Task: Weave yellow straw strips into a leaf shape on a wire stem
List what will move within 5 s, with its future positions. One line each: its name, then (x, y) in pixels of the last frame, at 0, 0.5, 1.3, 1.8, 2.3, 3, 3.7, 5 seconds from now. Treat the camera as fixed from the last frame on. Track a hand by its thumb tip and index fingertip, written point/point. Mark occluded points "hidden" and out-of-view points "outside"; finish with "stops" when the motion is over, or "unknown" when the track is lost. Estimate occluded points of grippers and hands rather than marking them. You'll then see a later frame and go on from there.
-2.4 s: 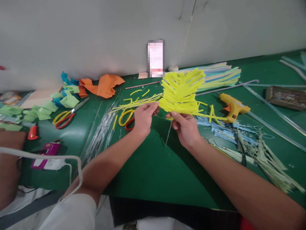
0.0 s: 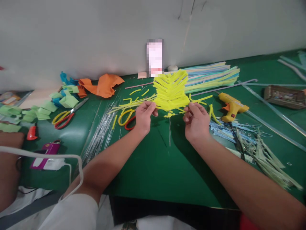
yellow woven leaf on wire stem: (171, 93) (172, 93) (170, 91) (170, 91) (169, 91) (169, 93) (172, 98) (179, 105)
left hand: (153, 102)/(153, 106) (154, 102)/(153, 107) (153, 101)/(152, 106) (152, 101)/(152, 106) (151, 100)/(151, 105) (164, 109)/(166, 111) (146, 101)/(153, 104) (156, 104)/(157, 111)
right hand: (187, 101)/(191, 104) (188, 103)/(192, 103) (189, 102)/(193, 104) (187, 103)/(191, 101) (187, 102)/(189, 104) (170, 108)/(165, 108) (178, 104)/(180, 107) (169, 108)/(170, 107)

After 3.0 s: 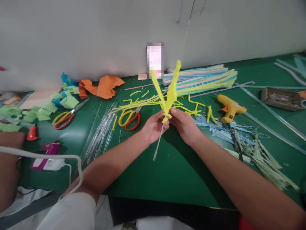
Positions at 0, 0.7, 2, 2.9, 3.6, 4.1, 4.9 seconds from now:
yellow woven leaf on wire stem: (168, 95) (172, 99) (178, 107) stops
left hand: (164, 110)/(166, 112) (146, 103)/(153, 106) (156, 106)/(157, 112) (156, 108)/(153, 105) (156, 107)/(151, 105) (156, 107)/(154, 106) (155, 103)/(156, 111)
right hand: (169, 109)/(164, 109) (177, 105)/(179, 108) (169, 110)/(169, 108) stops

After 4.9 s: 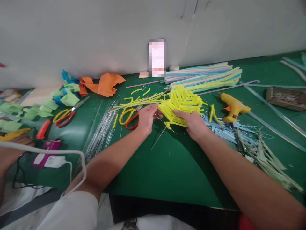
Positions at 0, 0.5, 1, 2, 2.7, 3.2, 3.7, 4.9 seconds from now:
yellow woven leaf on wire stem: (180, 105) (180, 105) (180, 105) (180, 105) (173, 111) (172, 112) (174, 112) (174, 111)
scissors with red and yellow handles: (134, 114) (134, 114) (134, 114) (137, 112) (136, 113) (136, 118) hidden (141, 117)
left hand: (157, 101)/(157, 109) (158, 102)/(157, 109) (158, 103)/(157, 108) (131, 121)/(127, 120) (129, 120)/(125, 119) (124, 124)/(123, 126) unknown
right hand: (170, 109)/(171, 105) (170, 109)/(171, 106) (170, 110)/(171, 105) (174, 107)/(173, 104) (174, 110)/(184, 119) (165, 124)/(163, 120) (170, 122)/(169, 124) (168, 121)/(170, 123)

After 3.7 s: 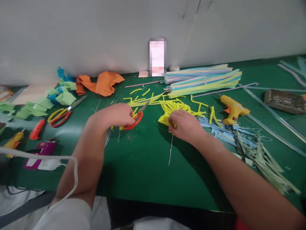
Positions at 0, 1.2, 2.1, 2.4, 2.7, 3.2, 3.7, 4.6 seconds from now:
scissors with red and yellow handles: hidden (140, 117) (141, 118) (140, 119) (141, 116) (151, 103) (168, 110) (188, 123)
right hand: (170, 124)/(169, 125) (168, 123)/(170, 124) (170, 125)/(163, 124) (171, 128)/(164, 125) (168, 127)/(164, 126) (168, 124)/(170, 117) (170, 120)/(171, 104) (189, 128)/(188, 118)

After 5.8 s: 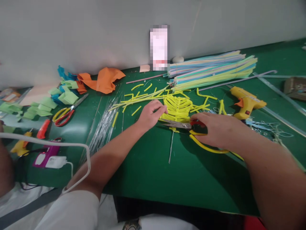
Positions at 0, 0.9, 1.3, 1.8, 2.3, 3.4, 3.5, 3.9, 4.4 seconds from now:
left hand: (165, 107)/(165, 114) (154, 119)/(163, 114) (155, 119)/(164, 114) (157, 119)/(162, 114) (155, 119)/(162, 114) (157, 116)/(163, 114) (158, 115)/(163, 115) (158, 114)/(163, 115) (153, 117)/(161, 118)
right hand: (194, 132)/(191, 122) (199, 134)/(193, 123) (201, 132)/(195, 120) (193, 131)/(190, 120) (191, 132)/(187, 120) (195, 133)/(188, 127) stops

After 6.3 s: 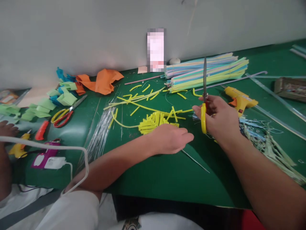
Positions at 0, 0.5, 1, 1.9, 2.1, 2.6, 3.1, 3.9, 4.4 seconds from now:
yellow woven leaf on wire stem: (155, 124) (160, 132) (160, 132) (166, 120) (171, 123) (168, 116) (153, 119) (159, 137) (159, 138)
scissors with red and yellow handles: (207, 102) (203, 104) (198, 106) (185, 115) (204, 106) (216, 103) (223, 101) (211, 106) (200, 106)
long yellow straw strip: (138, 126) (151, 111) (149, 103) (147, 100) hidden hidden hidden hidden hidden
left hand: (185, 141)/(183, 139) (132, 124)/(141, 116) (142, 108)/(150, 97) (144, 102)/(147, 98) (159, 127)/(166, 120) (176, 136)/(180, 136) (179, 139)/(178, 139) (157, 125)/(160, 123) (163, 122)/(164, 122)

